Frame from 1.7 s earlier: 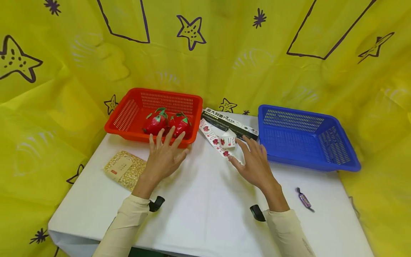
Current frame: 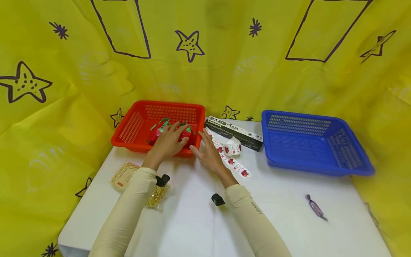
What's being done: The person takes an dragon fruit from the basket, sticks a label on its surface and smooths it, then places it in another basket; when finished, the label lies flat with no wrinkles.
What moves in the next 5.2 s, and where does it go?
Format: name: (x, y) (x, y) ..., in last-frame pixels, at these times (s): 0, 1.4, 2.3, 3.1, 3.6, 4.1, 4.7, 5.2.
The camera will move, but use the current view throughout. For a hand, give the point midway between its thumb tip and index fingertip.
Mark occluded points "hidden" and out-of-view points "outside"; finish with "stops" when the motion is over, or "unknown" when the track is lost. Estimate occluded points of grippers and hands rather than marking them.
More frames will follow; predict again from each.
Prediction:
red dragon fruit with green tips: (187, 135) (185, 134) (184, 133) (205, 185) (216, 195) stops
left hand: (190, 132) (194, 132) (194, 132) (214, 186) (226, 197) (227, 197) (225, 195) (225, 193)
right hand: (198, 139) (199, 138) (204, 132) (202, 134) (202, 136) (202, 137) (203, 136) (220, 138)

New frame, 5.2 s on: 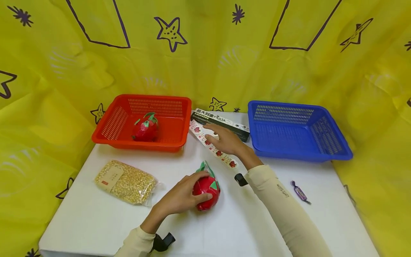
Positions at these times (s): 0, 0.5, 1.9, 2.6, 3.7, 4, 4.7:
white fruit label sticker: (231, 163) hidden hidden (227, 166) (207, 185) stops
left hand: (213, 186) (215, 184) (215, 184) (214, 185) (213, 180) (212, 181) (211, 173)
right hand: (207, 132) (227, 153) (232, 162) (227, 158) (206, 177) (207, 173) (212, 182)

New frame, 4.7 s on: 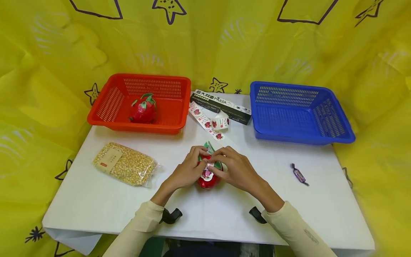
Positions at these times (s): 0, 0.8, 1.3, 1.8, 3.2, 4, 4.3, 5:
red dragon fruit with green tips: (208, 173) (207, 172) (207, 172) (208, 172) (231, 151) (281, 109) (276, 109) (269, 119)
white fruit label sticker: (208, 171) (208, 171) (208, 170) (208, 171) (237, 151) (289, 107) (282, 108) (273, 117)
left hand: (211, 158) (209, 165) (208, 165) (208, 165) (214, 149) (257, 128) (259, 129) (259, 130)
right hand: (212, 167) (213, 170) (213, 170) (212, 168) (234, 146) (285, 103) (279, 105) (271, 116)

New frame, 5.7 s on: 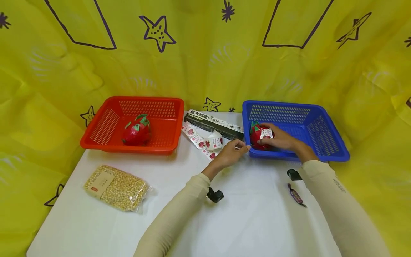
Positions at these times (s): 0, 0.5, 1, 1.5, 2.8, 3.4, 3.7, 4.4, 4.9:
red dragon fruit with green tips: (137, 132) (137, 132) (137, 132) (137, 132) (138, 127) (138, 129) (138, 128) (140, 123) (157, 164)
left hand: (252, 147) (252, 147) (236, 158) (195, 154) (151, 126) (148, 128) (148, 126) (144, 118) (162, 156)
right hand: (264, 132) (266, 130) (262, 124) (211, 126) (176, 133) (175, 135) (176, 135) stops

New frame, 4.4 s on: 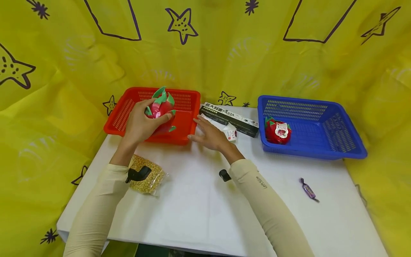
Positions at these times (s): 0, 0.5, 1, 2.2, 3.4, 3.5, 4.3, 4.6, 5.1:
red dragon fruit with green tips: (161, 112) (177, 150) (196, 171) (208, 173) stops
white fruit label sticker: (226, 146) (226, 146) (226, 146) (226, 146) hidden hidden hidden (227, 144) (219, 177)
left hand: (166, 107) (182, 143) (202, 169) (212, 169) (215, 169) (215, 169) (214, 169) (214, 168) (211, 165)
right hand: (193, 127) (196, 126) (195, 125) (226, 141) (225, 143) (224, 142) (226, 146) (227, 144) (224, 168)

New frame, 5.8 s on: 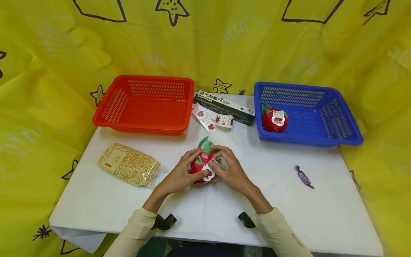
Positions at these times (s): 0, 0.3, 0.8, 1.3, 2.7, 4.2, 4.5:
red dragon fruit with green tips: (205, 166) (205, 166) (205, 166) (205, 166) (222, 147) (303, 117) (299, 121)
white fruit label sticker: (209, 171) (210, 171) (210, 168) (210, 169) (227, 155) (310, 116) (305, 121)
left hand: (209, 161) (209, 158) (209, 160) (208, 163) (217, 146) (266, 125) (266, 125)
right hand: (213, 162) (217, 159) (215, 175) (214, 169) (222, 148) (307, 112) (302, 118)

